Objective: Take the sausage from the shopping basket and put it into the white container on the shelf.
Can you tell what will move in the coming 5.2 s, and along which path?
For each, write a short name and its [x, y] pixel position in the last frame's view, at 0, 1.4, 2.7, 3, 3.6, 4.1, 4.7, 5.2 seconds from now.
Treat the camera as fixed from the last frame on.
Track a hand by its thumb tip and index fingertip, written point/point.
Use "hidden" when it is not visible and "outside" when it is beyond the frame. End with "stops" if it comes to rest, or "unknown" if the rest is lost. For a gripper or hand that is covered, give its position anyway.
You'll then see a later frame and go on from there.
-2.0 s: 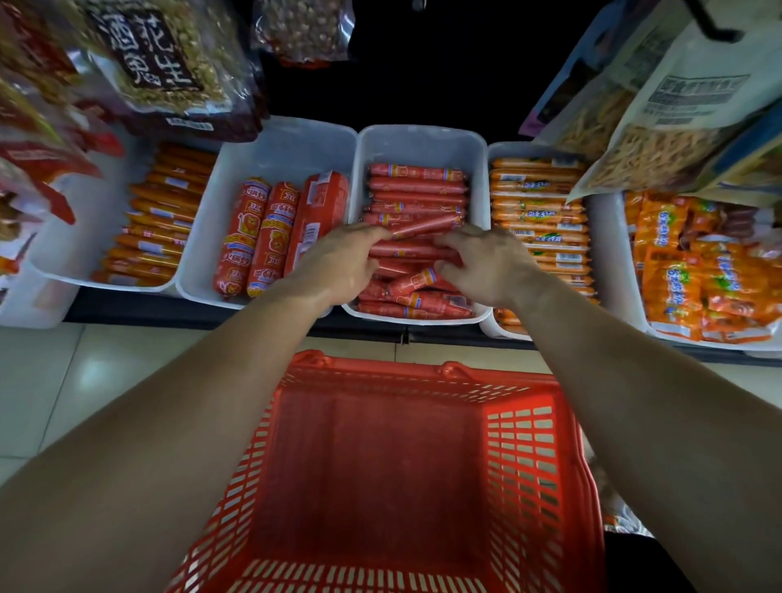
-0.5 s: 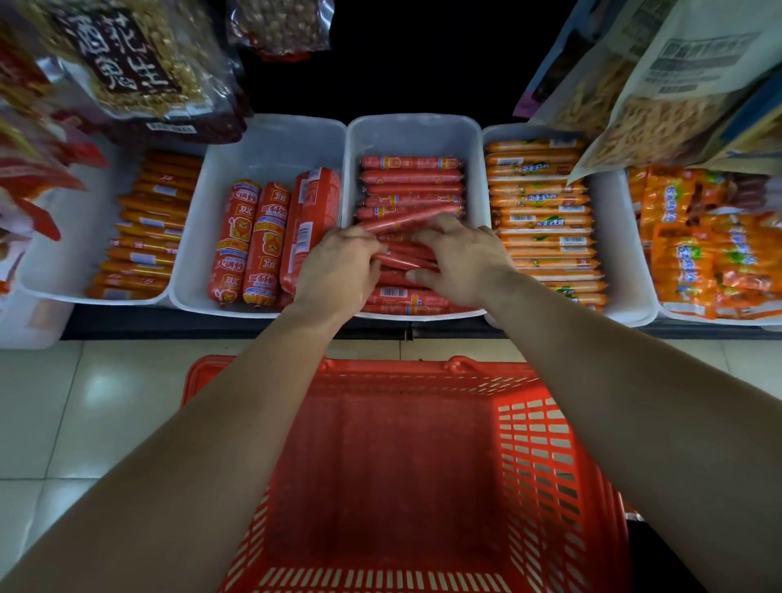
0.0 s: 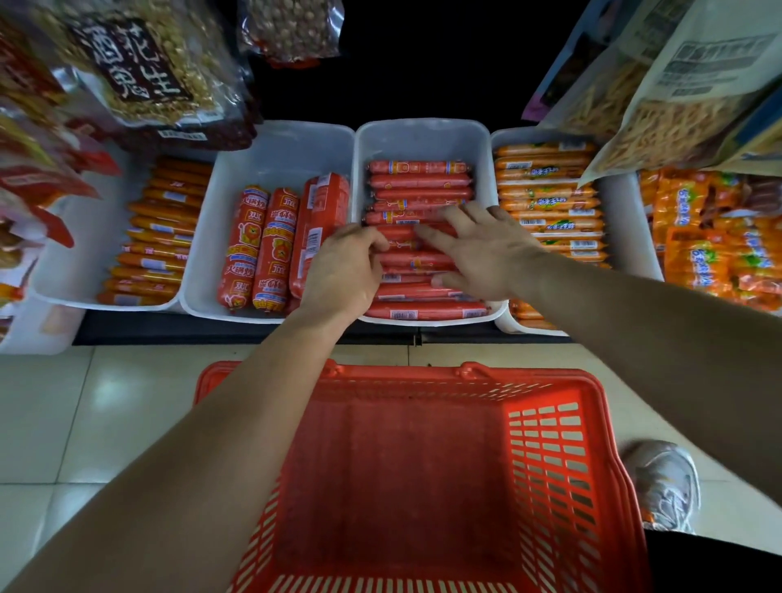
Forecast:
thin red sausage: [415, 219] [420, 202] [410, 199] [412, 168] [412, 162] [416, 153] [423, 148] [425, 152]
thin red sausage with yellow label: [418, 278] [414, 276] [425, 263] stops
left hand: [378, 254]/[385, 247] [362, 230]/[369, 204] [358, 221]/[367, 199] [359, 210]/[364, 191] [388, 193]/[387, 177] [409, 188]/[392, 168] [419, 173]/[388, 151] [416, 169]/[394, 149]
right hand: [428, 276]/[418, 220] [415, 304]/[410, 270] [424, 228]/[412, 198] [427, 199]/[413, 152] [460, 150]/[447, 130] [450, 154]/[439, 133] [441, 193]/[433, 146] [437, 189]/[435, 147]

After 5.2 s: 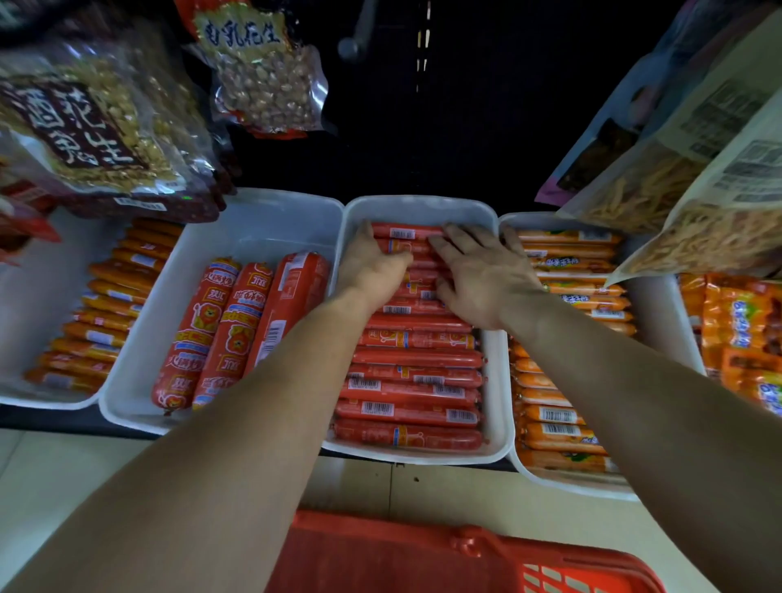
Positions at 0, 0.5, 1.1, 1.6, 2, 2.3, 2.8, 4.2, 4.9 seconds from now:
left hand: [411, 251]/[388, 226] [319, 339]/[311, 274] [332, 345]/[309, 271] [331, 345]/[308, 271] [332, 345]/[309, 271] [330, 346]/[309, 272] [331, 345]/[308, 272] [331, 348]/[309, 273] [412, 298]/[365, 267]
right hand: [433, 275]/[434, 226] [363, 328]/[347, 284] [357, 340]/[343, 322] [349, 347]/[339, 330] [345, 365]/[337, 336] [347, 366]/[335, 336] [358, 358]/[340, 320] [352, 411]/[336, 400] [424, 314]/[435, 260]

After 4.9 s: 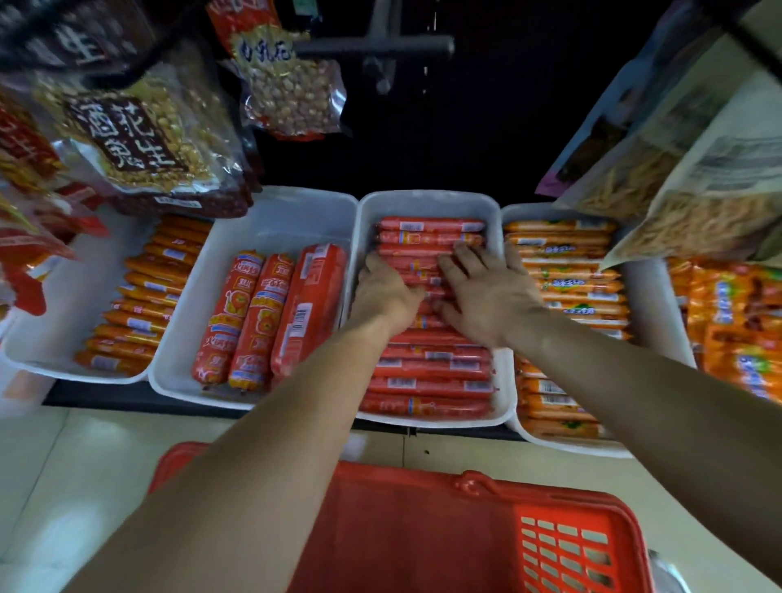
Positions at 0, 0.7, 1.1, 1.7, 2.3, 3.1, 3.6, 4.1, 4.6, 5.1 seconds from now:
thick red sausage with cartoon label: [229, 318] [229, 318] [229, 318] [229, 318] [229, 318] [209, 310] [224, 309] [200, 308] [201, 306] [207, 314]
thick red sausage with cartoon label: [262, 322] [262, 322] [262, 322] [262, 322] [262, 322] [239, 321] [255, 313] [231, 314] [231, 315] [243, 316]
thick red sausage with barcode: [308, 311] [308, 311] [308, 311] [308, 311] [293, 327] [291, 318] [290, 319] [284, 325] [282, 335] [298, 336]
left hand: [422, 284]/[378, 257] [432, 272]/[380, 247] [414, 300]/[379, 248] [425, 367]/[398, 336] [268, 417]/[275, 384] [219, 370]/[233, 315] [267, 370]/[286, 317] [259, 372]/[270, 309] [247, 372]/[258, 312] [216, 394]/[177, 292]
right hand: [433, 298]/[443, 249] [431, 301]/[442, 247] [433, 299]/[443, 249] [418, 351]/[415, 303] [349, 391]/[358, 328] [277, 354]/[292, 294] [278, 353]/[294, 291] [281, 355]/[297, 289] [285, 369]/[297, 304] [249, 284]/[287, 238]

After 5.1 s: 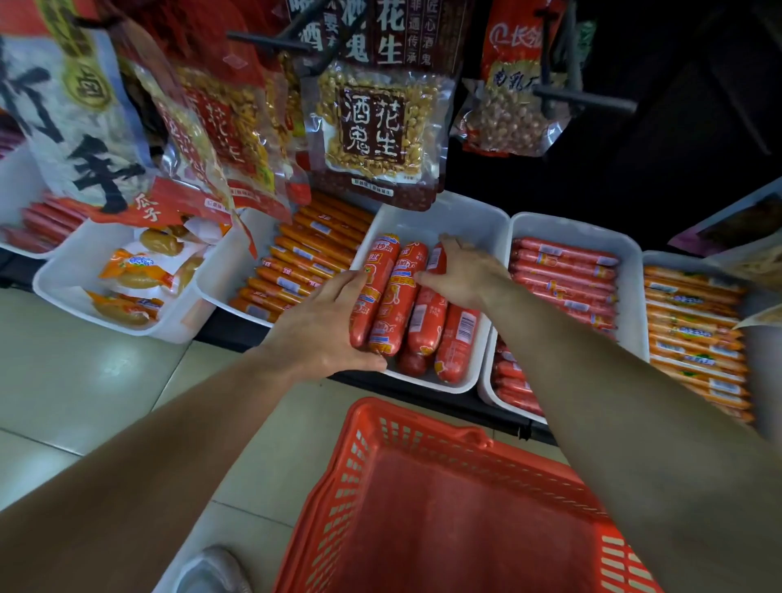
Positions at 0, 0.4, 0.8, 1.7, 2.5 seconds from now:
thick red sausage with barcode: [430, 303] [427, 320] [428, 323] [429, 323] [428, 315]
left hand: [390, 363]/[363, 266] [387, 364]/[362, 266] [387, 362]/[361, 269] [388, 361]/[368, 273] [391, 364]/[380, 289]
right hand: [415, 272]/[443, 237] [387, 252]/[416, 247] [370, 256]/[398, 245] [411, 257]/[439, 249] [435, 310]/[464, 268]

